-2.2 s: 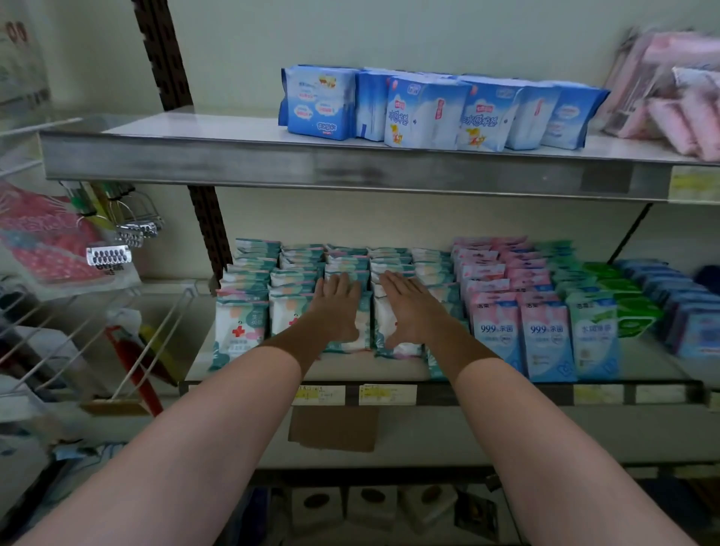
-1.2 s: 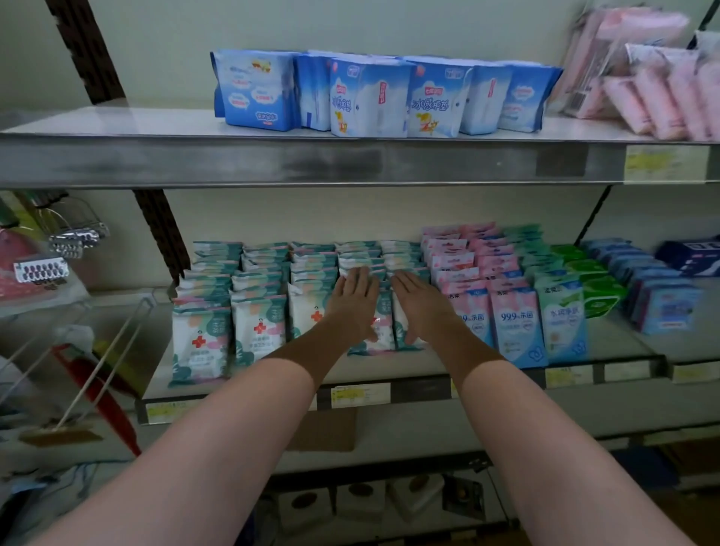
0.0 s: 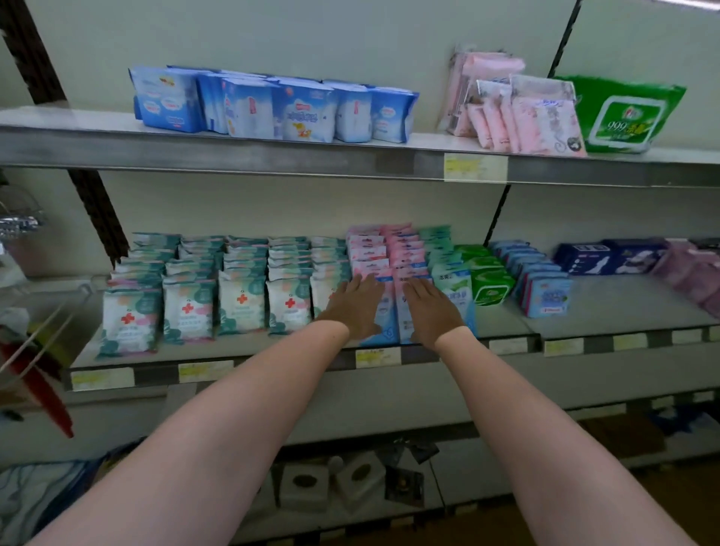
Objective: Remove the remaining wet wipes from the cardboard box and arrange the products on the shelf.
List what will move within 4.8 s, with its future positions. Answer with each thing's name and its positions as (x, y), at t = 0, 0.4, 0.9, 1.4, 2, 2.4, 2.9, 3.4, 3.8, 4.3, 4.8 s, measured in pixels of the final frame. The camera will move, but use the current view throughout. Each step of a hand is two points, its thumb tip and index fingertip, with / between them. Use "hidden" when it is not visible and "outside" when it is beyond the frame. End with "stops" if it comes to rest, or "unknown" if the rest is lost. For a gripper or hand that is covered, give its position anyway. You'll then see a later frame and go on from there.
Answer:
left hand: (382, 326)/(381, 278) (385, 329)/(384, 274) (384, 320)/(384, 267) (427, 320)/(424, 266) (423, 313)/(424, 262) (422, 310)/(427, 262) (473, 299)/(478, 268) (502, 296)/(509, 264) (490, 290)/(494, 258) (491, 291)/(495, 259) (494, 286)/(493, 265)
right hand: (411, 323)/(409, 277) (408, 316)/(402, 271) (407, 316)/(400, 269) (445, 314)/(442, 269) (439, 316)/(438, 267) (447, 324)/(448, 277) (502, 313)/(505, 278) (545, 302)/(541, 263) (532, 296)/(532, 258) (540, 295)/(533, 259) (538, 295)/(530, 259)

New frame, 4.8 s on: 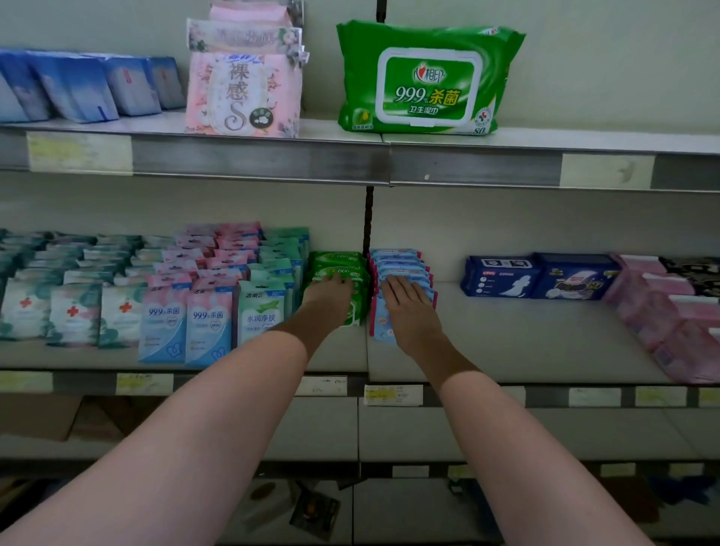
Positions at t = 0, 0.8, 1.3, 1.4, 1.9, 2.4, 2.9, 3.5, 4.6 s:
left hand: (334, 307)/(345, 280) (206, 285)/(210, 259) outside outside (93, 333)/(100, 291) (193, 326)/(182, 275) (191, 309)/(191, 266) (232, 324)/(228, 276) (149, 325)/(158, 275)
right hand: (395, 322)/(387, 275) (235, 303)/(245, 268) (22, 353)/(28, 321) (5, 357)/(12, 330) (152, 328)/(169, 287) (191, 301)/(210, 275) (197, 294)/(215, 269) (240, 306)/(260, 279) (190, 316)/(209, 279)

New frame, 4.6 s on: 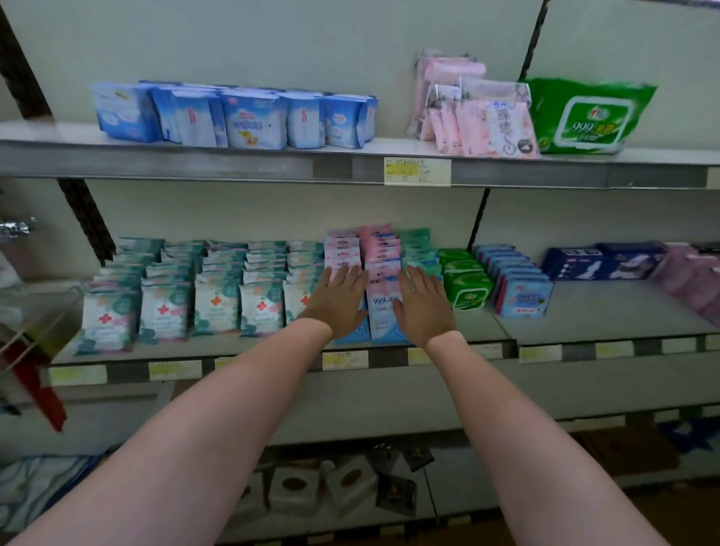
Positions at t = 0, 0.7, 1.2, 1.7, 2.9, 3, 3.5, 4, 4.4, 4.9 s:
left hand: (368, 306)/(365, 267) (390, 315)/(386, 266) (390, 316)/(392, 268) (386, 317)/(388, 269) (268, 333)/(270, 280) (265, 328)/(265, 280) (197, 308)/(195, 278) (195, 318)/(191, 284) (143, 380)/(141, 349) outside
right hand: (396, 298)/(403, 269) (396, 263)/(391, 241) (394, 264)/(384, 240) (390, 264)/(380, 238) (294, 324)/(296, 274) (280, 318)/(289, 272) (246, 308)/(249, 275) (232, 314)/(233, 286) (181, 375)/(177, 358) outside

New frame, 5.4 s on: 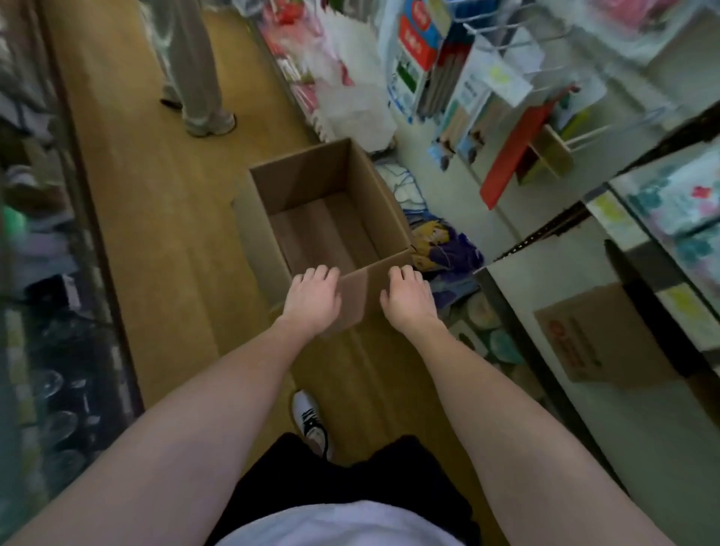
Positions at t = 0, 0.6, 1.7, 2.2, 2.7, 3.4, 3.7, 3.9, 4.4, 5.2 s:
open brown cardboard box: (324, 234) (324, 234) (291, 237) (242, 410) outside outside outside outside outside hidden
left hand: (336, 290)/(336, 271) (301, 239)/(297, 224) (259, 266)/(235, 276) (241, 469)/(235, 500) outside outside outside outside outside unknown
right hand: (386, 287)/(391, 273) (364, 228)/(367, 206) (327, 218)/(331, 208) (262, 352)/(253, 338) outside outside outside outside outside unknown

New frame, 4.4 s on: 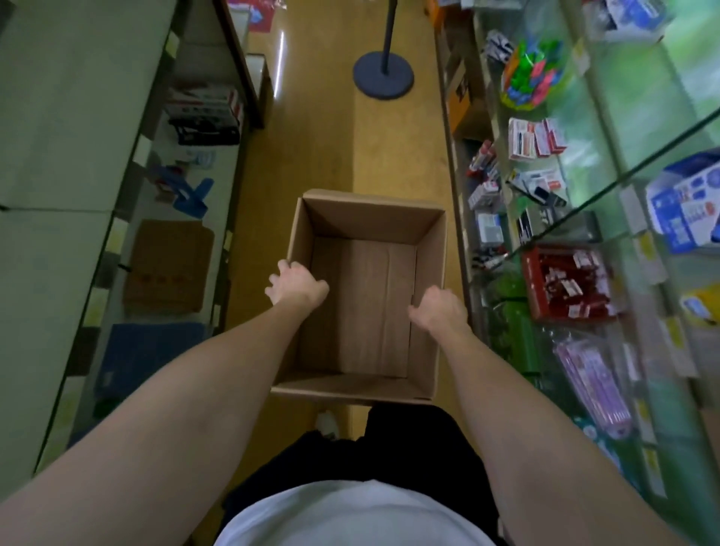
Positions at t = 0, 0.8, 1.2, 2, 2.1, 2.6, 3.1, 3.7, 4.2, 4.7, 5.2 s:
open brown cardboard box: (362, 297) (346, 84) outside outside outside outside outside outside outside outside outside
left hand: (320, 283)/(294, 270) (311, 82)/(289, 80) outside/(260, 0) outside outside outside outside outside outside outside outside
right hand: (412, 306)/(429, 307) (380, 89)/(392, 93) (344, 2)/(357, 8) outside outside outside outside outside outside outside outside

